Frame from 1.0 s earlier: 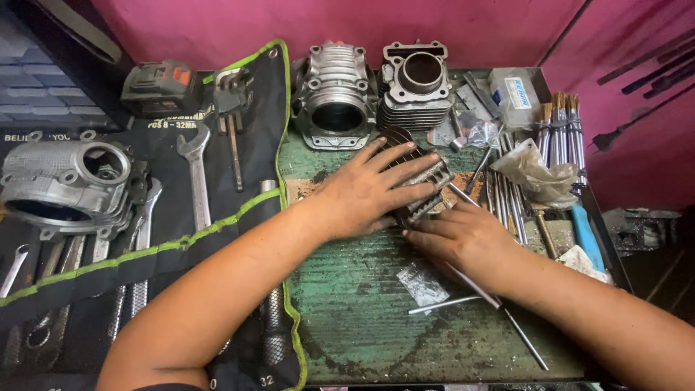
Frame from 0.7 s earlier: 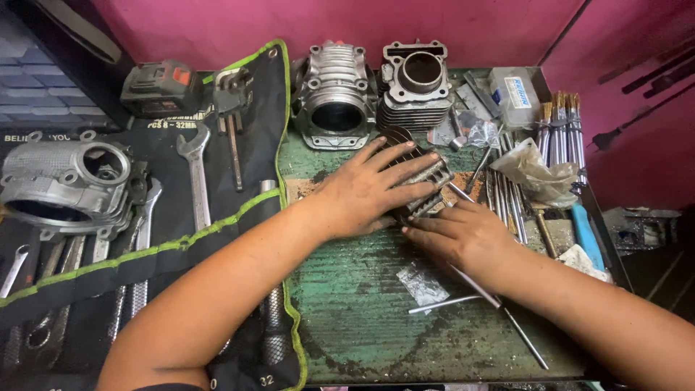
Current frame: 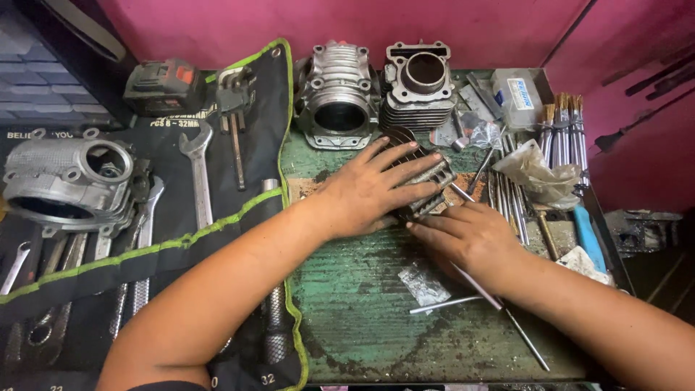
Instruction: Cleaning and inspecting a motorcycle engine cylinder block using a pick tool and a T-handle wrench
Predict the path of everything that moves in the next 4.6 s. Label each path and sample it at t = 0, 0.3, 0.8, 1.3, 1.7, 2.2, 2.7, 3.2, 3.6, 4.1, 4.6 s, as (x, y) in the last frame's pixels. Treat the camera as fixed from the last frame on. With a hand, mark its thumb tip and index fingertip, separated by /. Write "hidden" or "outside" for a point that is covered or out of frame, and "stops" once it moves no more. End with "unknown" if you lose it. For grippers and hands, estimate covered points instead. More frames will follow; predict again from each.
thin lilac-handled cleaning tool: (460, 272) (458, 273) (459, 272) (450, 276) (456, 272) (450, 275) (457, 267) (452, 276) (507, 236) (506, 240) (495, 250)
left hand: (387, 217)/(440, 187) (387, 217)/(441, 187) (389, 217)/(440, 187) (387, 217)/(441, 186) (388, 218)/(441, 186) (387, 217)/(442, 186) (387, 217)/(442, 186) (398, 224)/(440, 172) (412, 234)/(427, 153) (403, 215)/(428, 155) (399, 216)/(428, 154)
right hand: (425, 242)/(413, 232) (424, 249)/(417, 240) (425, 245)/(414, 237) (416, 253)/(410, 242) (419, 240)/(411, 235) (419, 243)/(408, 239) (418, 236)/(409, 230) (416, 241)/(411, 236) (445, 223)/(447, 212) (453, 218)/(455, 213) (445, 213)/(446, 209)

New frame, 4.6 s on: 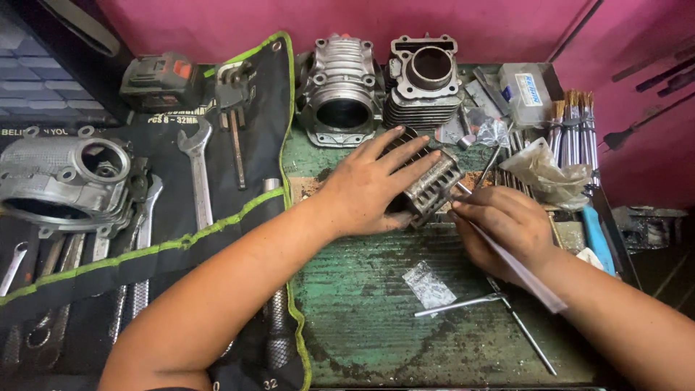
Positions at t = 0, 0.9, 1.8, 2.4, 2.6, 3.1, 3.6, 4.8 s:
thin lilac-handled cleaning tool: (505, 254) (513, 246) (506, 240) (525, 241) (510, 242) (509, 243) (528, 240) (512, 243)
right hand: (452, 215)/(454, 211) (456, 217)/(453, 210) (446, 212)/(444, 205) (456, 211)/(454, 205) (447, 211)/(442, 204) (449, 207)/(447, 203) (456, 208)/(457, 205) (461, 211)/(456, 199)

